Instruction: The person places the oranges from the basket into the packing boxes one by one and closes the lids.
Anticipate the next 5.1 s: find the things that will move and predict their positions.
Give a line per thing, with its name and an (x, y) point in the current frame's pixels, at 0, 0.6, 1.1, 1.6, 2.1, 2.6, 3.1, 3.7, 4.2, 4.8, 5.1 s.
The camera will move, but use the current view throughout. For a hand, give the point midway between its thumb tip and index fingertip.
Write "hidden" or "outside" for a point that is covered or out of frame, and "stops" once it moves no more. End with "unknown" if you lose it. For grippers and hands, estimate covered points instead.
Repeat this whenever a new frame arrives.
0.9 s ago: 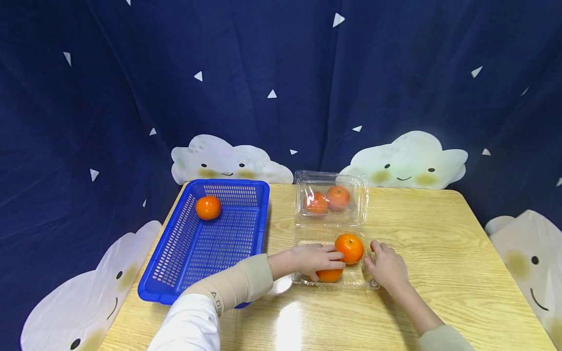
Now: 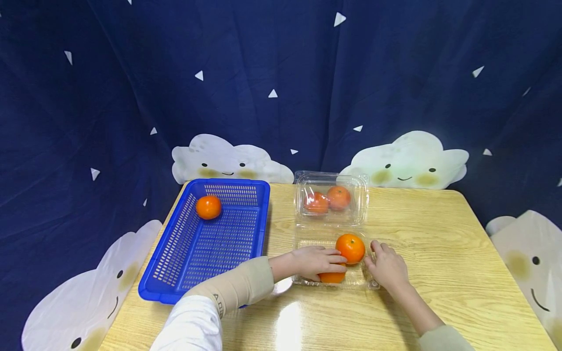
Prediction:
left hand: (335, 276) (334, 273) (335, 269) (326, 240) (298, 210) (266, 191) (240, 194) (221, 202) stops

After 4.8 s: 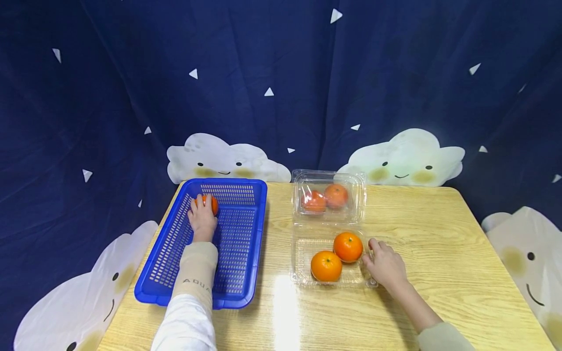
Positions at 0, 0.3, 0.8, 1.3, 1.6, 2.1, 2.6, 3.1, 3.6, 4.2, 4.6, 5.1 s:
orange: (206, 206) (206, 207) (206, 208) (208, 209) (214, 207) (227, 195) (239, 187) (262, 187) (287, 203) (304, 226) (309, 234) (311, 242)
left hand: (215, 206) (214, 205) (213, 206) (217, 207) (220, 204) (231, 195) (242, 187) (264, 189) (289, 206) (309, 229) (315, 238) (315, 245)

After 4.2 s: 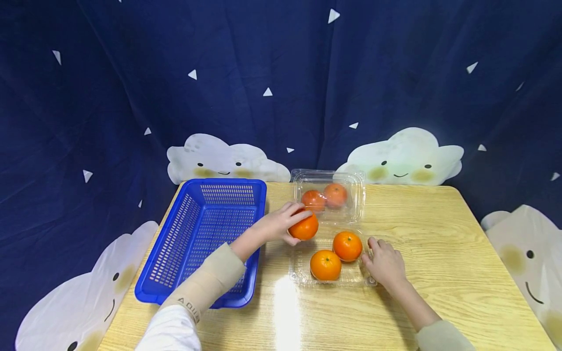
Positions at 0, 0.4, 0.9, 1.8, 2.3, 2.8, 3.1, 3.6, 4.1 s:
orange: (303, 225) (308, 234) (310, 241) stops
left hand: (308, 228) (314, 237) (314, 244) (313, 246) (314, 247) (315, 233) (301, 203) (288, 186) (291, 185)

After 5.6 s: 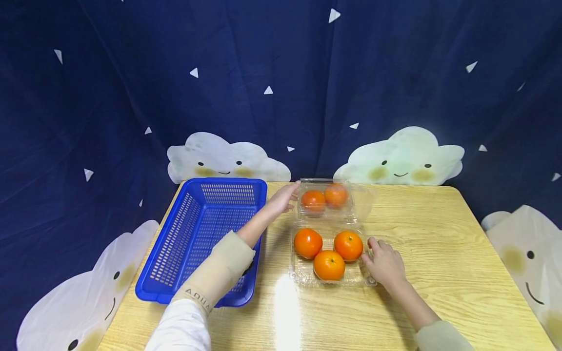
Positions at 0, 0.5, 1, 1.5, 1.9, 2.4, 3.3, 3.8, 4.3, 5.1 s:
clear plastic clamshell box: (331, 243) (332, 246) (332, 249) (332, 251) stops
left hand: (303, 186) (305, 200) (308, 213) (309, 224) (310, 230) (309, 245) (307, 259) (298, 260) (296, 271) (298, 281)
right hand: (367, 250) (367, 250) (368, 249) (367, 250) (370, 250) (376, 252) (374, 267) (374, 269) (371, 277) (370, 281)

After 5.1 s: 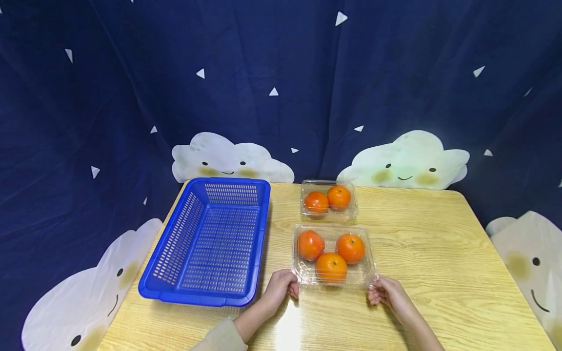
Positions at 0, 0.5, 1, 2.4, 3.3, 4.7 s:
left hand: (300, 283) (300, 281) (300, 281) (314, 267) (318, 263) unknown
right hand: (372, 284) (373, 285) (372, 285) (359, 272) (356, 267) unknown

